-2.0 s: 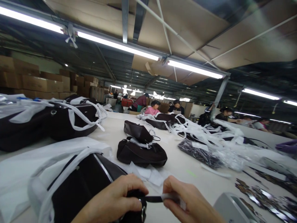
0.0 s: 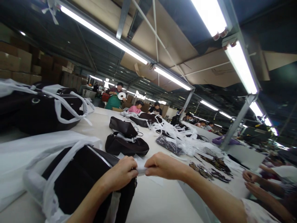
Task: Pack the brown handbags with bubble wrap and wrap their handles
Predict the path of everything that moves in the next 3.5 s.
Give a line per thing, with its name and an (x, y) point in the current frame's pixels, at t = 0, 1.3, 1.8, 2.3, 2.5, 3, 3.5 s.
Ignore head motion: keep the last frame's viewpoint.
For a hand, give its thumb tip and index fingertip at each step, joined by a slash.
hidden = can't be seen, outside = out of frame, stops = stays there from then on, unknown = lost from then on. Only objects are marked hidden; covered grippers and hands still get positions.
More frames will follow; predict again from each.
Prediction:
dark brown handbag with wrapped handles: (86, 184) outside outside outside outside outside outside

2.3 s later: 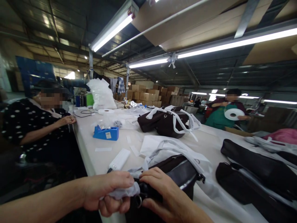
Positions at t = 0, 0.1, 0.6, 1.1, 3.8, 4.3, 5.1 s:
dark brown handbag with wrapped handles: (167, 183) (167, 184) (167, 189) (170, 194) (182, 198) (175, 191) (179, 195)
small white protective wrap sleeve: (125, 191) (131, 192) (130, 181) (131, 184) (164, 181) (167, 185) (175, 191)
left hand: (137, 184)/(130, 189) (132, 199)/(130, 185) (123, 182)/(127, 185) (127, 188)/(126, 192) (172, 183)/(159, 187) (176, 186)/(175, 197) (169, 192)/(175, 202)
right hand: (143, 204)/(138, 187) (142, 201)/(138, 190) (133, 192)/(132, 186) (138, 190)/(134, 186) unknown

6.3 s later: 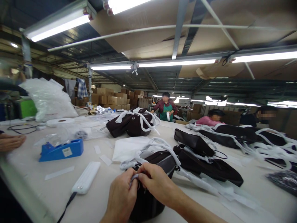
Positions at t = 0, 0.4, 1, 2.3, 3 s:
dark brown handbag with wrapped handles: (150, 181) (150, 184) (152, 184) (157, 185) (156, 186)
small white protective wrap sleeve: (135, 177) (140, 177) (139, 177) hidden (132, 187)
left hand: (133, 179)/(138, 183) (140, 181)/(140, 184) (133, 178)/(133, 182) (139, 191)/(134, 195) (133, 188)/(130, 196)
right hand: (141, 177)/(139, 177) (148, 192)/(152, 176) (144, 190)/(148, 181) (136, 173)/(129, 155) (136, 195)/(129, 183)

